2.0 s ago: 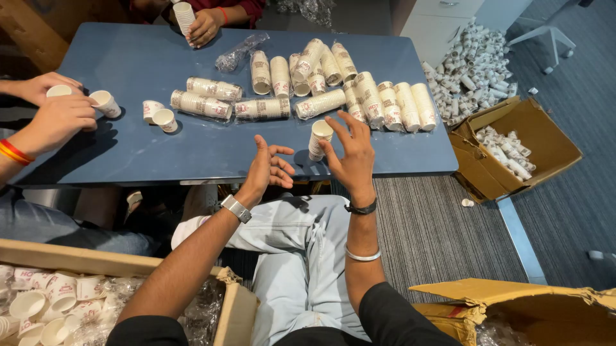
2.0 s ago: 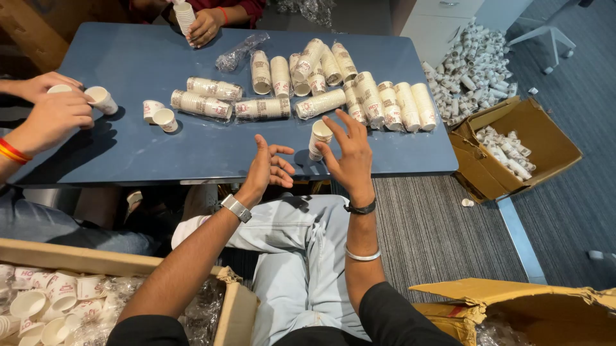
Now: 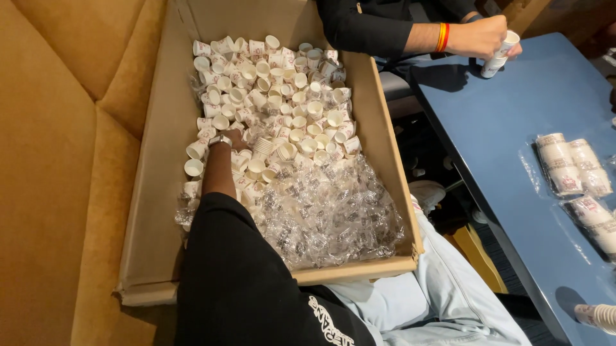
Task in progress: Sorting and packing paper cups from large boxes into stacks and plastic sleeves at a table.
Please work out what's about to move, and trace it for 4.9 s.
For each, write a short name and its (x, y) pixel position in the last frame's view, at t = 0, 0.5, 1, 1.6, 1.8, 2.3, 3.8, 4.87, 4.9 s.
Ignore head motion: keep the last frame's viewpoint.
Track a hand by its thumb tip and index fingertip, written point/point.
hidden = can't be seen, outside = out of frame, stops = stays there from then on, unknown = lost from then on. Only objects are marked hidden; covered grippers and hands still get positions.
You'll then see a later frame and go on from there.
handful of printed paper cups: hidden (234, 132) (298, 83) outside outside outside outside (601, 319) (601, 320)
left hand: (250, 150)/(242, 135) (238, 140)/(236, 133) (310, 50)/(309, 52) outside outside (611, 283)/outside outside outside outside

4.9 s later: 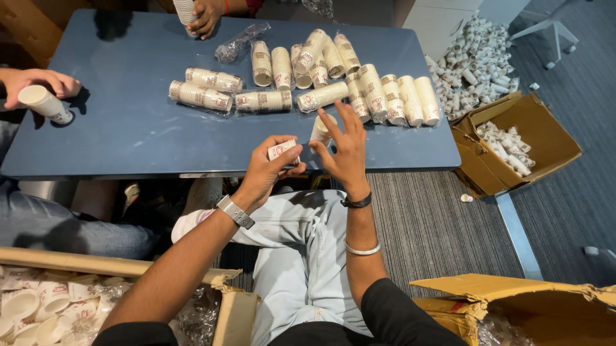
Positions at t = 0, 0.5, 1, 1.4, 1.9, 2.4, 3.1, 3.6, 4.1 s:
handful of printed paper cups: (282, 151) (286, 150) (281, 151) (280, 150) (286, 147) (281, 149) (283, 145) (334, 112) hidden
left hand: (295, 149)/(295, 142) (292, 147)/(294, 138) (291, 145)/(291, 137) (287, 142)/(291, 136) (290, 145)/(295, 137) (289, 143)/(293, 135) (285, 139)/(292, 133) (274, 133)/(287, 131) (274, 134)/(287, 133)
right hand: (306, 145)/(316, 113) (302, 157)/(302, 153) (343, 128)/(343, 123) (311, 144)/(320, 116) (298, 159)/(299, 153) (342, 128)/(341, 120) (300, 154)/(308, 136) (341, 125)/(342, 120) (331, 126)/(333, 107)

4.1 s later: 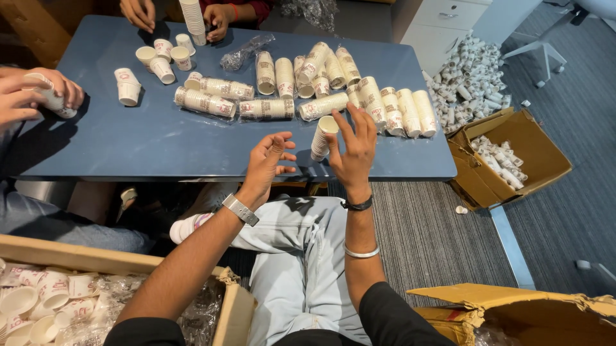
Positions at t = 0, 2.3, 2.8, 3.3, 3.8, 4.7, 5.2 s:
short stack of paper cups: hidden outside (209, 175) (311, 161) (289, 154) (302, 152) (298, 158)
left hand: (277, 137)/(290, 137) outside (221, 173)/(219, 158) (320, 155)/(324, 155) (303, 145)/(303, 146) (305, 148)/(308, 148) (305, 149)/(308, 148)
right hand: (333, 131)/(335, 112) (341, 140)/(348, 139) (334, 149)/(333, 143) (326, 158)/(327, 154) (351, 121)/(352, 118) (318, 148)/(319, 146) (344, 126)/(344, 122)

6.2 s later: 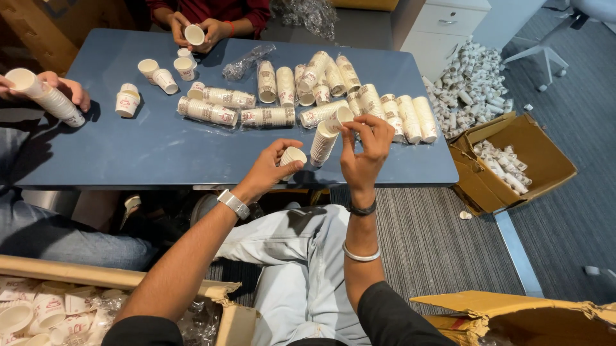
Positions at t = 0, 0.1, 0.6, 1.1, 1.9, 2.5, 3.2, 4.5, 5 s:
tall stack of paper cups: (323, 143) (323, 143) (318, 142) (316, 144) (299, 165) (326, 131) (313, 127) (341, 197) (346, 184)
short stack of paper cups: (292, 160) (287, 157) (260, 150) stops
clear plastic sleeve: hidden hidden hidden hidden hidden hidden outside (327, 155) (323, 141)
left hand: (302, 161)/(300, 146) (300, 163)/(295, 141) (271, 158)/(264, 136) (284, 155)/(262, 120) (279, 179)/(300, 131) outside/(17, 322) outside (310, 143)/(308, 139) (315, 147)/(313, 143)
right hand: (342, 128)/(346, 125) (344, 124)/(348, 122) (307, 141)/(319, 129) (305, 157)/(328, 126) (326, 173)/(295, 149) (346, 164)/(315, 135) (331, 159)/(302, 140) (378, 218)/(345, 179) (364, 205)/(348, 167)

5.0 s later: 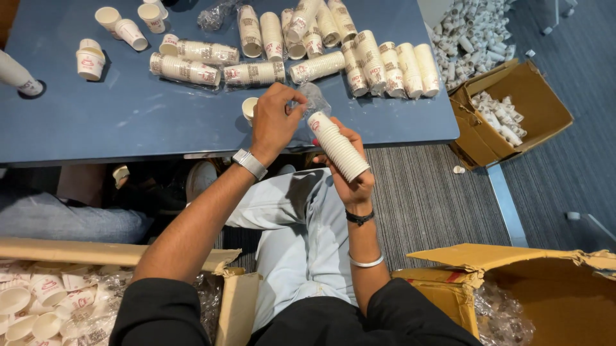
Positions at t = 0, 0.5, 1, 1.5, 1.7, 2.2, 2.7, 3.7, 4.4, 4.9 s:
tall stack of paper cups: (338, 146) (329, 147) (346, 138) (337, 137) (339, 139) (330, 122) (328, 128) (313, 116) (333, 107) (319, 109)
clear plastic sleeve: (313, 99) (297, 78) (311, 87) (307, 89) (317, 95) (325, 109) (329, 130) (321, 120) (339, 105) (319, 107)
left hand: (304, 106)/(302, 102) (308, 118)/(313, 113) (306, 114)/(307, 103) (323, 124)/(324, 118) (332, 132)/(331, 127) (342, 162)/(344, 155) (358, 193)/(354, 183) (303, 103)/(299, 97) (303, 98)/(289, 91) (323, 120)/(316, 103)
right hand: (358, 170)/(341, 128) (348, 173)/(331, 130) (362, 154)/(352, 120) (338, 153)/(347, 118) (348, 169)/(347, 115) (337, 143)/(351, 121) (348, 142)/(345, 131) (359, 141)/(365, 136) (337, 107)/(353, 87) (315, 115)/(337, 89)

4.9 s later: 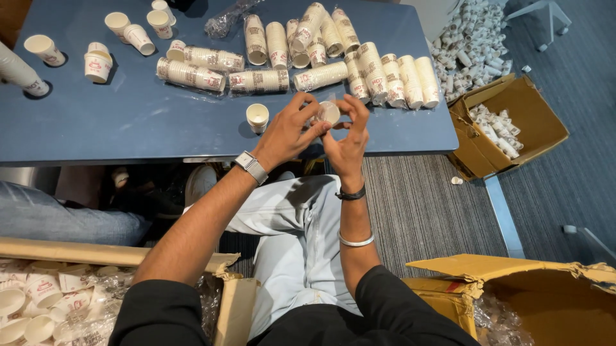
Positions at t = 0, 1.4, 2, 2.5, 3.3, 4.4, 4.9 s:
tall stack of paper cups: (325, 115) (419, 58) (390, 70) stops
short stack of paper cups: (257, 117) (257, 117) (257, 117) (257, 117) (278, 123) (286, 128) (291, 127)
clear plastic sleeve: (325, 113) (419, 58) (390, 70) stops
left hand: (328, 126)/(322, 110) (307, 87)/(298, 76) (286, 75)/(284, 73) (267, 136)/(250, 92) (293, 129)/(290, 121) (295, 132)/(300, 124) (297, 132)/(301, 125)
right hand: (321, 121)/(344, 97) (401, 76)/(427, 58) (386, 80)/(403, 66) (410, 76)/(420, 72) (294, 131)/(295, 128) (300, 133)/(301, 132) (317, 127)/(319, 128)

